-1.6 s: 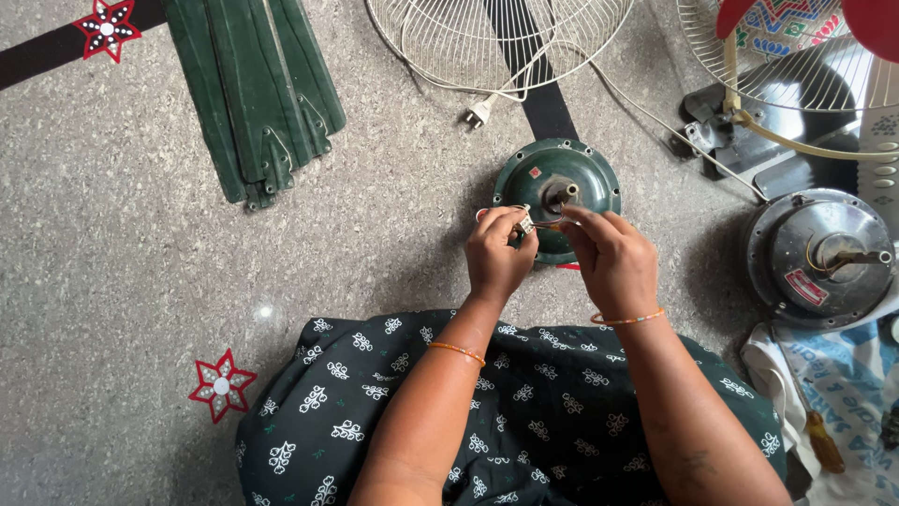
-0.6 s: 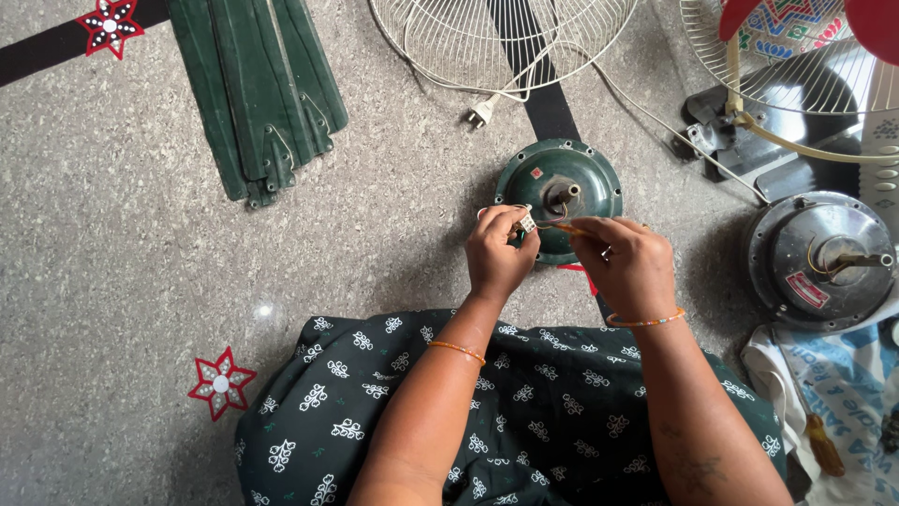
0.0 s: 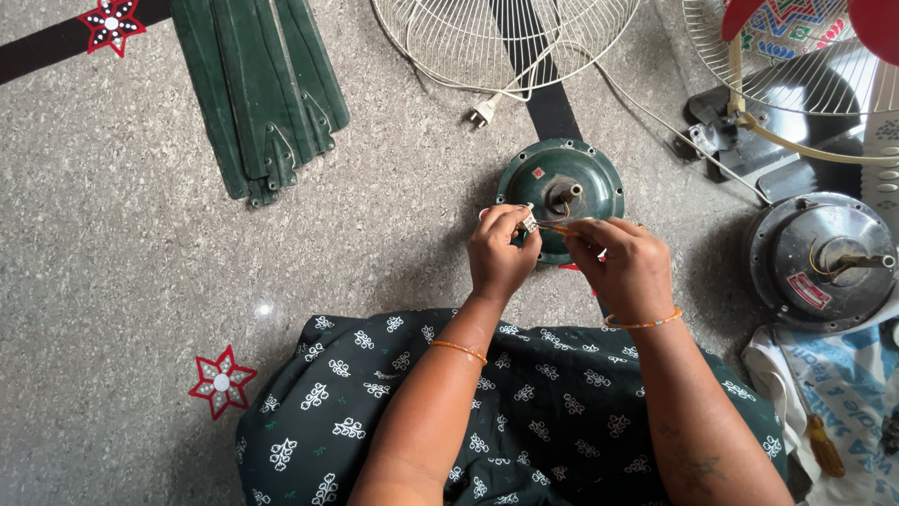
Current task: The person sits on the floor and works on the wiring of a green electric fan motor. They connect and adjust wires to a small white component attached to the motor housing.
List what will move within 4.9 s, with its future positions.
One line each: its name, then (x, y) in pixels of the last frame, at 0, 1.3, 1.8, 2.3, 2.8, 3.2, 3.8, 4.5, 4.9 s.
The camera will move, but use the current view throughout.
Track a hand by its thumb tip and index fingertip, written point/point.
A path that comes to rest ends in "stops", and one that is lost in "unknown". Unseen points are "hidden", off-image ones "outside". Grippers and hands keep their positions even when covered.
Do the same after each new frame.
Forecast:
white terminal block with wires: (530, 222) (528, 220) (526, 217) (522, 218) (521, 222) (523, 223) (529, 239) (537, 236) (549, 242)
small orange-handled screwdriver: (565, 231) (562, 230) (560, 228) (558, 231) (558, 233) (562, 237) (580, 280) (559, 298) (559, 298)
left hand: (531, 228)/(529, 211) (530, 224)/(525, 209) (527, 223)/(522, 207) (524, 223)/(521, 209) (525, 227)/(518, 215) (524, 229)/(519, 217) (544, 249)/(523, 237) (548, 256)/(539, 223) (534, 242)/(545, 223)
right hand: (569, 240)/(572, 227) (571, 232)/(594, 247) (566, 232)/(568, 223) (564, 243)/(560, 228) (565, 239)/(567, 236) (569, 235)/(575, 236) (586, 273)/(583, 264) (540, 243)/(547, 234) (554, 249)/(553, 236)

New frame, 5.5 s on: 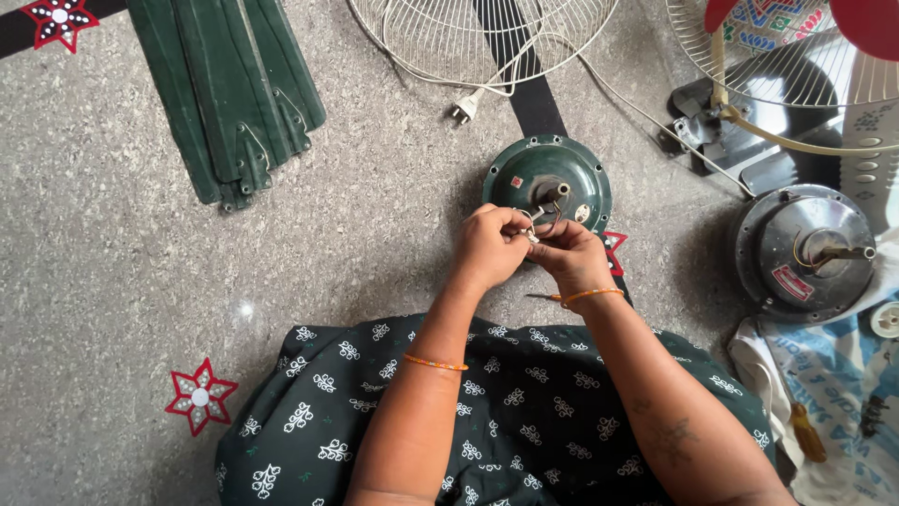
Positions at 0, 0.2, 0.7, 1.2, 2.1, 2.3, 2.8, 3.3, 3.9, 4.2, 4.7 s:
white terminal block with wires: (531, 236) (532, 235) (525, 237) (528, 227) (546, 235) (545, 235) (554, 223) (528, 227) (513, 214) stops
small orange-handled screwdriver: (551, 297) (551, 297) (551, 297) (551, 297) (551, 297) (551, 297) (551, 297) (551, 297) (556, 288) (549, 238) (555, 220)
left hand: (524, 237)/(526, 225) (522, 241)/(526, 228) (513, 240)/(520, 231) (519, 229)/(524, 215) (540, 243)/(530, 226) (536, 239)/(526, 223) (552, 249)/(548, 256) (514, 228)/(523, 213) (524, 228)/(515, 204) (520, 215)/(517, 199) (523, 216)/(522, 202)
right hand: (533, 246)/(541, 232) (533, 248)/(540, 233) (548, 235)/(539, 232) (551, 230)/(541, 225) (559, 229)/(552, 227) (555, 226)/(548, 224) (564, 217)/(541, 222) (570, 210)/(541, 228) (558, 295)/(566, 292) (559, 238)/(553, 241) (560, 227)/(556, 221)

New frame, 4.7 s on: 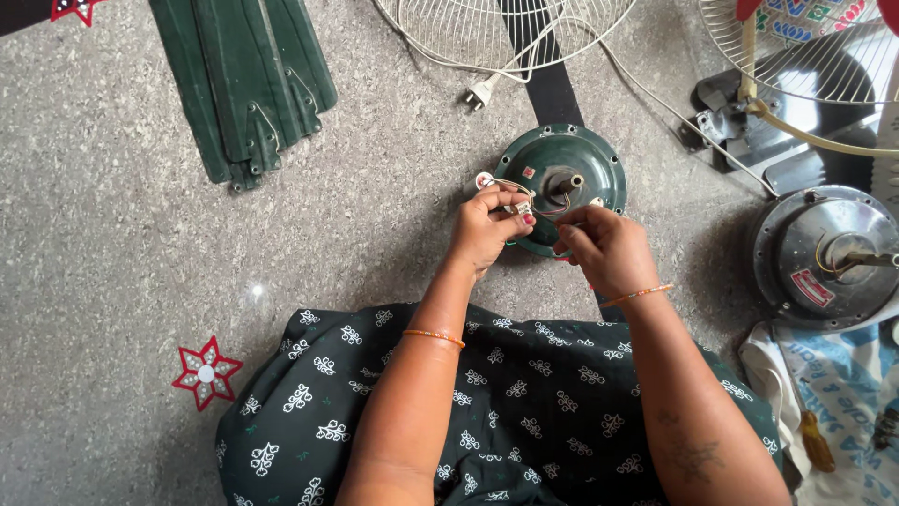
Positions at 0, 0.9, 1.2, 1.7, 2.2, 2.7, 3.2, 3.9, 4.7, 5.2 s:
small orange-handled screwdriver: (559, 226) (556, 229) (556, 228) (562, 232) (555, 226) (553, 223) (553, 220) (551, 220) (543, 274) (527, 269)
right hand: (565, 231)/(562, 225) (566, 232)/(557, 236) (556, 234)/(561, 224) (558, 230)/(563, 223) (551, 226)/(560, 218) (546, 228)/(560, 221) (556, 227)/(558, 218) (562, 228)/(551, 216) (550, 272)/(550, 269) (547, 220)/(544, 223)

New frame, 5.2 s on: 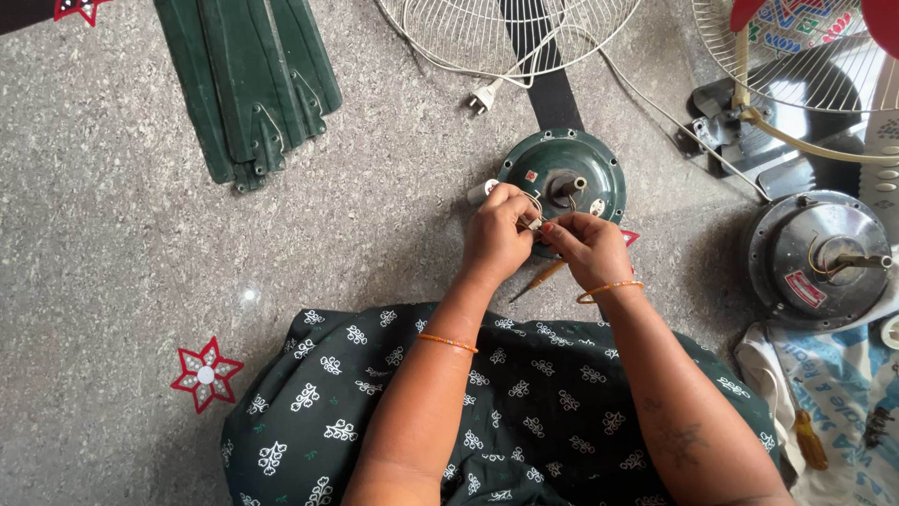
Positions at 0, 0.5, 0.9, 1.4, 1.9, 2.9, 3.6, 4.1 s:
small orange-handled screwdriver: (541, 277) (541, 277) (541, 277) (541, 277) (531, 279) (567, 302) (567, 291) (568, 290)
right hand: (548, 227)/(544, 230) (553, 228)/(560, 231) (557, 221)/(563, 222) (557, 221)/(567, 217) (545, 273)/(543, 276) (577, 283)/(551, 271) (564, 277)/(556, 276) (566, 277)/(557, 279)

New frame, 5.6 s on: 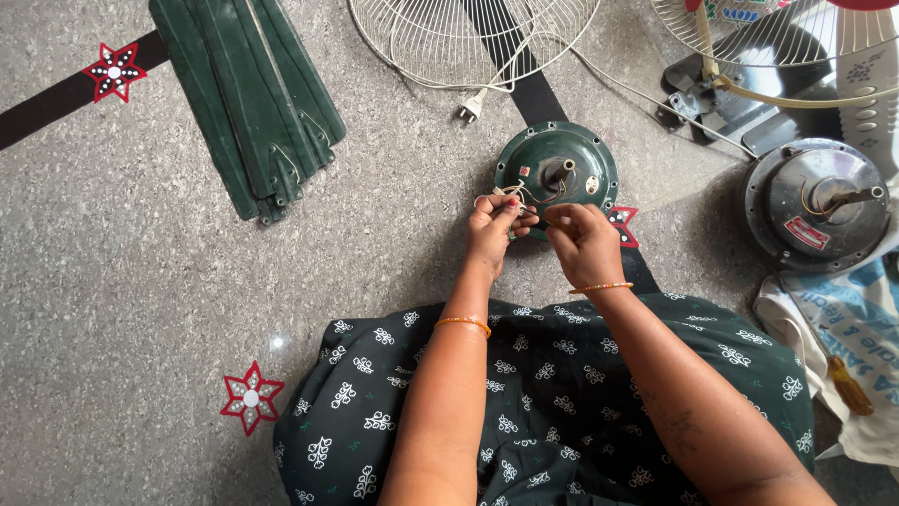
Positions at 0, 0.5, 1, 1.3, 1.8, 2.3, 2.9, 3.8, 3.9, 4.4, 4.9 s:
small orange-handled screwdriver: (548, 221) (546, 221) (532, 240) (510, 281) (510, 281) (510, 281) (545, 259) (548, 225) stops
right hand: (550, 228)/(551, 213) (544, 230)/(547, 214) (536, 251)/(544, 247) (534, 222)/(539, 217) (528, 208)/(535, 207) (530, 212)/(540, 212) (551, 268)/(552, 263) (557, 233)/(559, 235) stops

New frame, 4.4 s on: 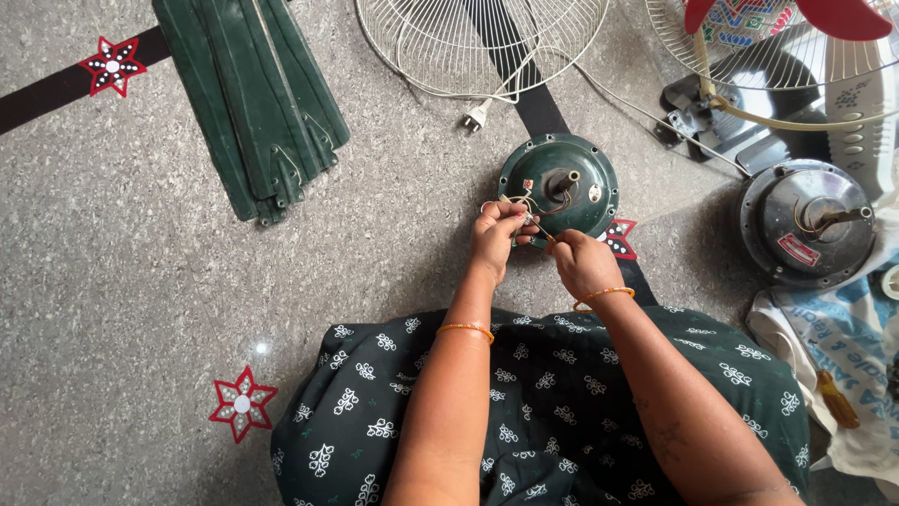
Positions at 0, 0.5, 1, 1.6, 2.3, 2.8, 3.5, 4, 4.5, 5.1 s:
small orange-handled screwdriver: (551, 238) (550, 236) (550, 235) (550, 233) (549, 229) (548, 229) (549, 227) (556, 230) (554, 219) (578, 216)
right hand: (560, 244)/(554, 249) (560, 243)/(554, 247) (557, 242)/(552, 244) (554, 240)/(553, 234) (551, 233)/(551, 226) (546, 232)/(553, 227) (548, 229)/(556, 232) (552, 233)/(557, 225) (549, 223)/(556, 226) (557, 219)/(564, 216)

